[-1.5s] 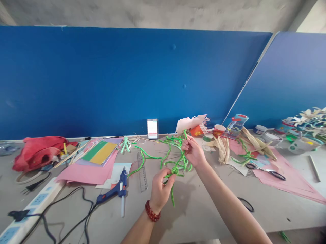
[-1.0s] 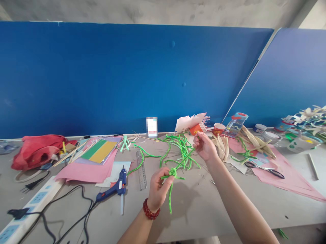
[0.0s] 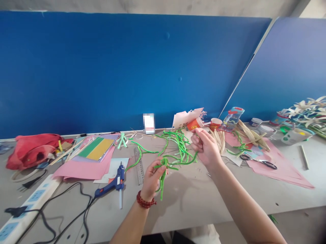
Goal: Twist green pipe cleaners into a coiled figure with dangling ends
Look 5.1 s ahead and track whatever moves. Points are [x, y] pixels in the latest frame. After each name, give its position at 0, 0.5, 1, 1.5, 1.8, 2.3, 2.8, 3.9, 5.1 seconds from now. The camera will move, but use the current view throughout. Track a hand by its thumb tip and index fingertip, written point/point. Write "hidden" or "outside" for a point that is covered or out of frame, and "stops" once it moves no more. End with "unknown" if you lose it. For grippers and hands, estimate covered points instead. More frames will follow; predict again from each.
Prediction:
coiled green pipe cleaner figure: [164, 165] [163, 165] [162, 164] [167, 164] [171, 166] [172, 166] [171, 165] [175, 180] [168, 165]
long green pipe cleaner: [187, 162] [195, 163] [175, 164] [178, 161] [180, 164] [179, 170] hidden hidden hidden
left hand: [166, 165]/[165, 168] [165, 166]/[165, 168] [164, 165]/[165, 166] [169, 166]/[167, 169] [173, 168]/[171, 170] [174, 169]/[173, 172] [173, 168]/[175, 170] [179, 179]/[179, 190] [169, 169]/[170, 179]
right hand: [197, 130]/[194, 134] [207, 132]/[204, 136] [181, 164]/[174, 153] [184, 161]/[182, 164] [184, 163]/[182, 167] [184, 168]/[182, 170] [182, 169]/[180, 171] [177, 170]/[179, 175] [182, 172]/[181, 177]

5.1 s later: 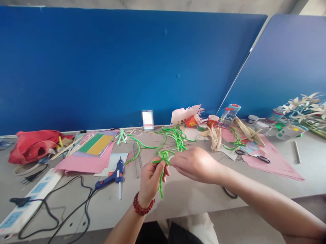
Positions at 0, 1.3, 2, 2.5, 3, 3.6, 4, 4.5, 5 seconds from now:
coiled green pipe cleaner figure: [165, 157] [165, 165] [164, 158] [166, 165] [173, 168] [164, 157] [163, 156] [169, 164] [176, 178]
left hand: [165, 160]/[166, 170] [163, 167]/[167, 173] [163, 162]/[163, 170] [163, 167]/[164, 170] [168, 171]/[169, 177] [163, 161]/[165, 163] [163, 159]/[163, 163] [167, 167]/[165, 176] [170, 180]/[169, 189]
right hand: [177, 163]/[176, 168] [172, 161]/[170, 163] [176, 163]/[177, 168] [173, 158]/[175, 165] [172, 164]/[173, 166] [170, 158]/[169, 161] [173, 158]/[172, 162] [180, 162]/[182, 166] [175, 173]/[176, 171]

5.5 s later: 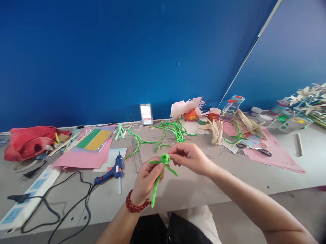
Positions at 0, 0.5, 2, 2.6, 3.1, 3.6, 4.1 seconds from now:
coiled green pipe cleaner figure: [165, 160] [161, 154] [166, 160] [169, 168] [174, 175] [168, 165] [166, 161]
left hand: [163, 164]/[166, 166] [161, 158]/[160, 161] [165, 165]/[166, 172] [165, 171]/[166, 177] [168, 178]/[169, 185] [164, 170]/[164, 177] [161, 166]/[165, 167]
right hand: [169, 156]/[171, 161] [170, 155]/[170, 159] [170, 162]/[173, 162] [174, 167]/[175, 171] [177, 179]/[177, 177] [171, 170]/[176, 161] [169, 163]/[172, 155]

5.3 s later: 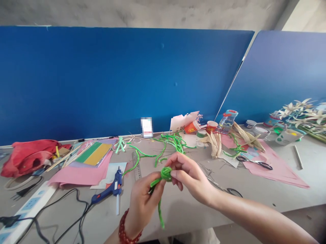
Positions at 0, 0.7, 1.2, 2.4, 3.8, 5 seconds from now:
coiled green pipe cleaner figure: [166, 174] [168, 180] [169, 179] [161, 171] [169, 180] [170, 174]
short green pipe cleaner: hidden hidden hidden hidden [182, 158] [175, 161]
left hand: [163, 179]/[167, 181] [168, 181]/[167, 186] [168, 181]/[171, 186] [160, 176]/[162, 179] [168, 183]/[169, 188] [170, 176]/[169, 184]
right hand: [174, 173]/[169, 169] [179, 175]/[173, 180] [184, 169]/[178, 177] [172, 171]/[169, 163] [185, 155]/[184, 153] [184, 156]/[176, 154]

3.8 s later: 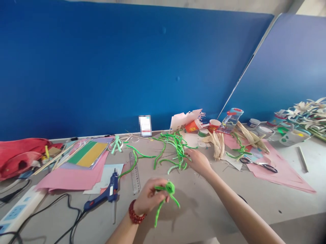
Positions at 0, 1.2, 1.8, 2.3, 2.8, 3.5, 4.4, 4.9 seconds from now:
coiled green pipe cleaner figure: [170, 188] [170, 181] [180, 197] [184, 205] [184, 207] [179, 197] [180, 199] [174, 191]
short green pipe cleaner: [182, 160] [176, 168] [193, 201] [187, 197] [189, 195] [192, 193] [192, 193] [183, 183]
left hand: [169, 192]/[170, 197] [170, 184]/[169, 192] [181, 200]/[179, 209] [184, 211]/[185, 220] [183, 211]/[183, 217] [177, 201]/[179, 195] [175, 204]/[183, 203] [169, 198]/[180, 193]
right hand: [186, 157]/[185, 154] [187, 163]/[178, 161] [192, 181]/[185, 190] [189, 196]/[187, 198] [187, 199]/[186, 201] [186, 194]/[185, 200] [184, 195]/[187, 199] [177, 187]/[176, 186]

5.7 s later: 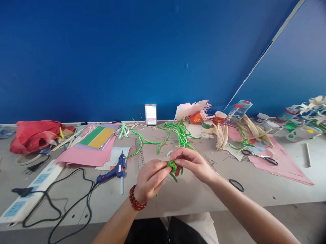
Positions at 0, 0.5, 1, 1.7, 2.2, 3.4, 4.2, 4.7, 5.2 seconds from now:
coiled green pipe cleaner figure: [172, 167] [169, 167] [171, 173] [168, 170] [168, 167] [172, 161] [169, 159] [172, 161] [170, 169]
short green pipe cleaner: [178, 159] [177, 162] [186, 168] [180, 171] [184, 172] hidden [180, 166] stops
left hand: [164, 174]/[173, 170] [162, 174]/[168, 170] [162, 181]/[170, 178] [161, 174]/[166, 172] [160, 171]/[165, 168] [168, 165]/[172, 162] [166, 164]/[169, 160] [169, 163]/[173, 161] [174, 169]/[177, 166]
right hand: [175, 161]/[173, 162] [178, 167]/[169, 156] [176, 166]/[170, 169] [173, 171]/[171, 169] [174, 168]/[173, 170] [182, 162]/[180, 166] [181, 164]/[177, 164] [186, 163]/[183, 169] [177, 165]/[177, 167]

